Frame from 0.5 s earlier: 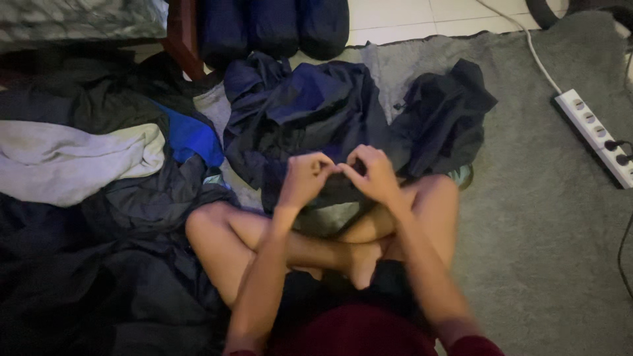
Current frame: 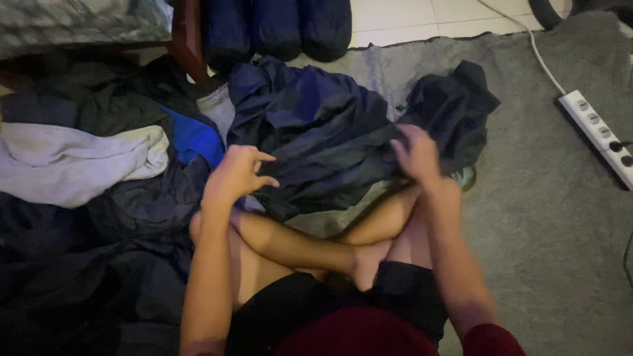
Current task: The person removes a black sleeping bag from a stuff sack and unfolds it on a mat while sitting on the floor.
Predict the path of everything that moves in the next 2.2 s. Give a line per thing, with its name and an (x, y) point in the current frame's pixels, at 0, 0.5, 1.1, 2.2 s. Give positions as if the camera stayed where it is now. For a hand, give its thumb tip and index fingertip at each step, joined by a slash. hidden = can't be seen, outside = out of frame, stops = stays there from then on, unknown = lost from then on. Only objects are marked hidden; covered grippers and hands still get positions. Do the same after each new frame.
black sleeping bag fabric: (316, 143) (311, 140) (333, 114) (334, 139)
left hand: (272, 190)/(276, 167) (294, 200)/(295, 176) (238, 128)/(257, 100) (267, 157)/(263, 157)
right hand: (392, 143)/(395, 129) (363, 175)/(345, 150) (438, 69)/(436, 57) (412, 108)/(432, 109)

